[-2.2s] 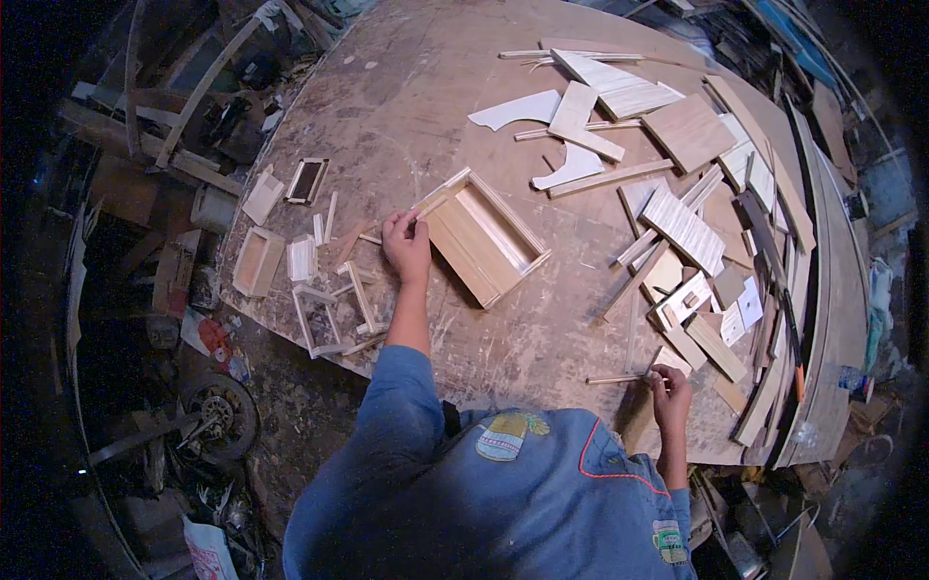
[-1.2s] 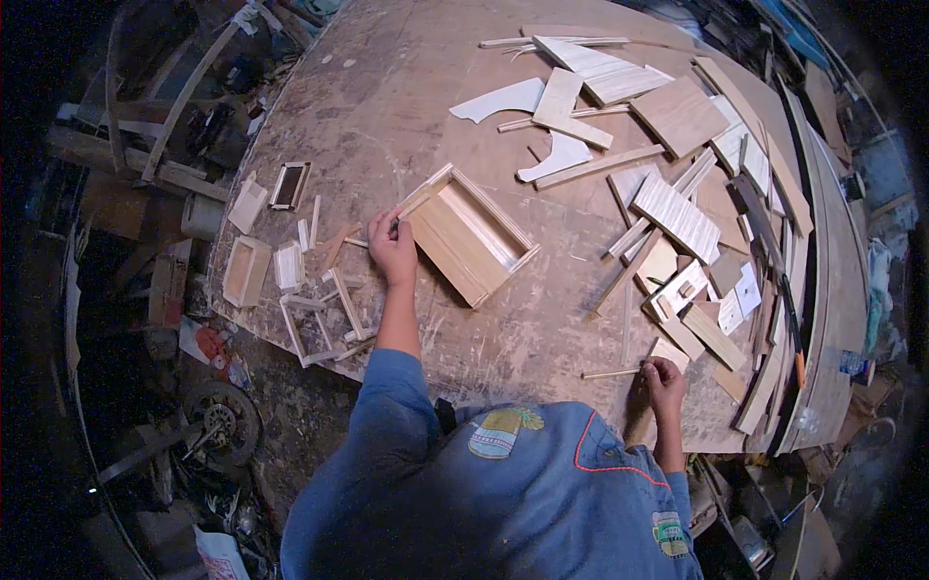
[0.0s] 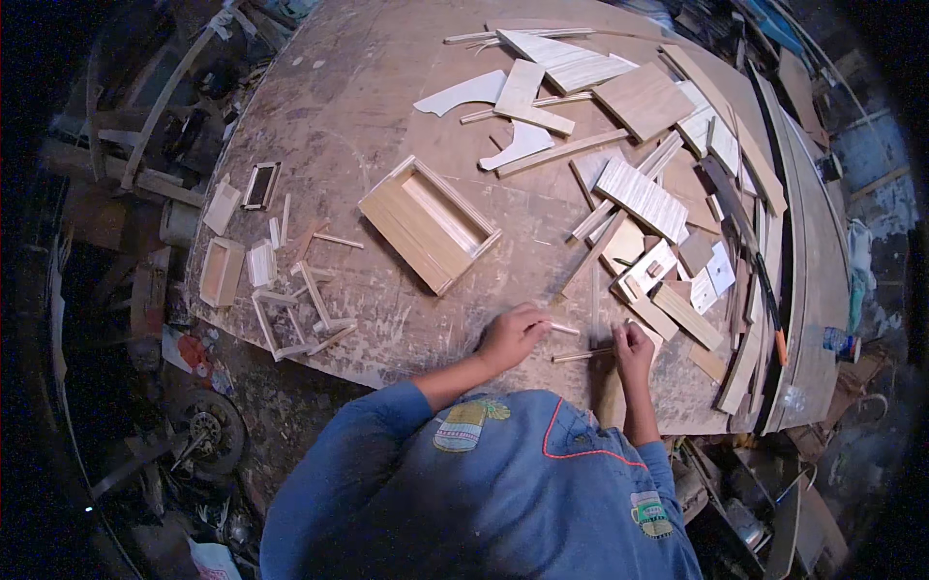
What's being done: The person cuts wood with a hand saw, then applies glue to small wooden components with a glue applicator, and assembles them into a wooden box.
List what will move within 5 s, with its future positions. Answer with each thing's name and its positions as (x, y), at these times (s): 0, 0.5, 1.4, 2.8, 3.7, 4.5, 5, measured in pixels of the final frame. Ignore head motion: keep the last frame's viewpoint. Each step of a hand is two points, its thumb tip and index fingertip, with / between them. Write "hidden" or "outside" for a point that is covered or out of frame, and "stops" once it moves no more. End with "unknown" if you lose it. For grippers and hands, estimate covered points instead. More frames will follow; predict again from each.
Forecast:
short wooden stick: (560, 328) (567, 316) (622, 289) stops
thin flat wooden strip: (595, 302) (595, 302) (595, 302) (557, 325) (436, 249) (404, 220) (400, 220)
pale slotted wooden block: (647, 271) (647, 271) (689, 245) (695, 291) stops
yellowish wooden slat: (687, 316) (687, 316) (714, 346) (700, 345) stops
left hand: (543, 323)/(544, 318) (558, 319)/(561, 307) (486, 306)/(497, 296) (537, 329)/(537, 309) (418, 252)/(402, 231) (413, 245)/(393, 221) (412, 244)/(388, 219)
right hand: (617, 327)/(620, 342) (575, 331)/(582, 312) (679, 255)/(684, 247) (560, 355)/(572, 349) (474, 281)/(475, 267) (430, 244)/(439, 238) (426, 241)/(433, 237)

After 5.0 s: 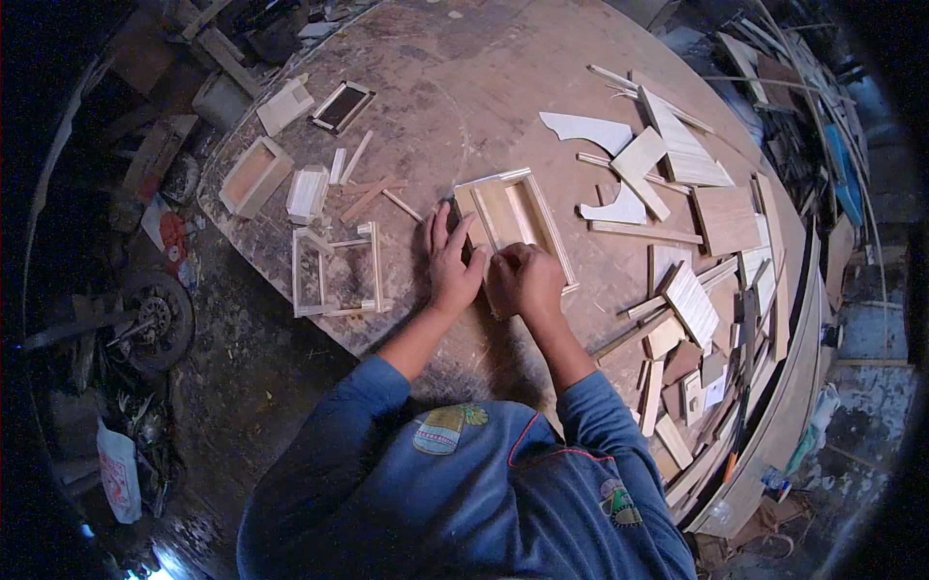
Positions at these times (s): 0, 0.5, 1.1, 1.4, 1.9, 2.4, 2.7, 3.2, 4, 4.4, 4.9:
thin flat wooden strip: (486, 225) (511, 276) (537, 302) (538, 301) (542, 300) (539, 300) stops
left hand: (482, 251)/(472, 216) (474, 260)/(466, 225) (501, 325)/(507, 316) (498, 322)/(502, 315) (494, 325)/(498, 318) (490, 326)/(491, 317) (491, 325)/(493, 317) (484, 322)/(488, 315) stops
right hand: (502, 258)/(509, 257) (530, 287)/(529, 278) (563, 297)/(563, 285) (568, 296)/(570, 284) (570, 293)/(573, 281) (571, 292)/(574, 281) (572, 291)/(576, 279) (573, 290)/(576, 276) (570, 287)/(574, 280) stops

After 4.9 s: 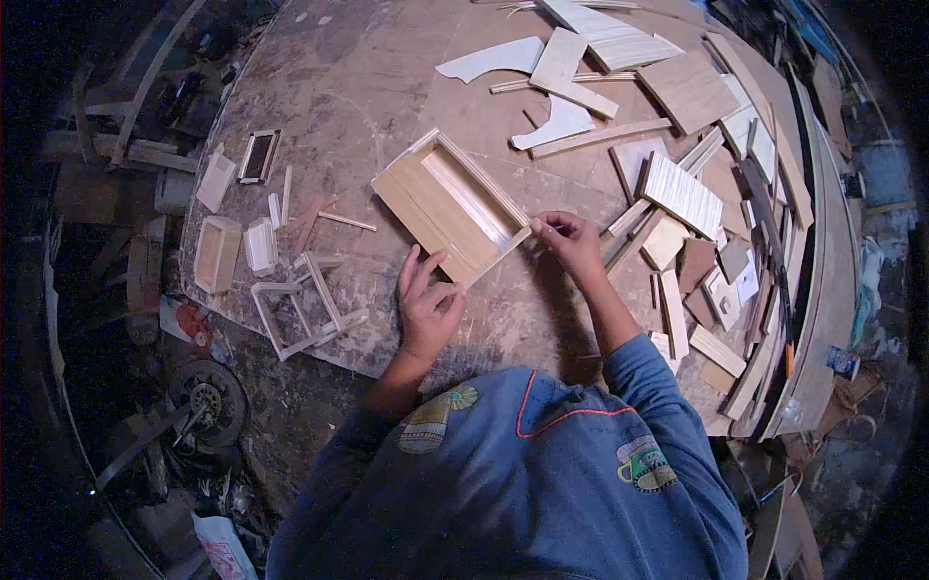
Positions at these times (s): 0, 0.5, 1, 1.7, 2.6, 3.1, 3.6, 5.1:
thin tan rectangular wood panel: (717, 377) (717, 377) (717, 377) (717, 377) (717, 377) (714, 375) (711, 373) (501, 165)
left hand: (457, 295)/(455, 291) (458, 292)/(455, 287) (458, 293)/(454, 291) (452, 290)/(455, 282) (440, 280)/(442, 274) (517, 302)/(525, 295) (639, 366)/(646, 361) (465, 331)/(465, 331)
right hand: (536, 223)/(535, 219) (540, 221)/(536, 221) (541, 218)/(534, 221) (537, 219)/(534, 220) (590, 306)/(588, 295) (720, 364)/(729, 346) (700, 383)/(715, 368) (510, 157)/(515, 155)

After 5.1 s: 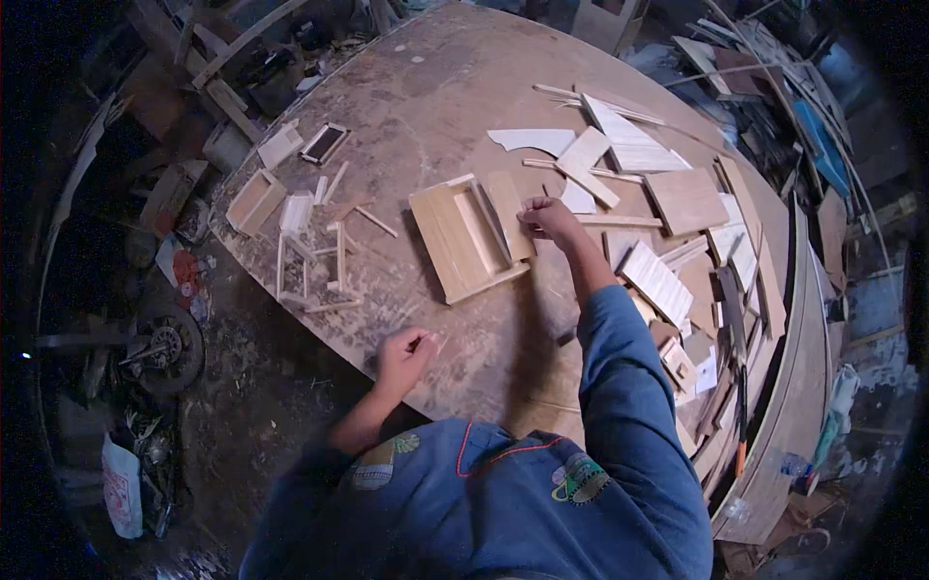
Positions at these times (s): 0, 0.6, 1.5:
left hand: (437, 337)/(437, 338) (461, 195)/(456, 178) (472, 189)/(468, 175)
right hand: (518, 215)/(522, 214) (506, 222)/(507, 220) (501, 231)/(505, 223)

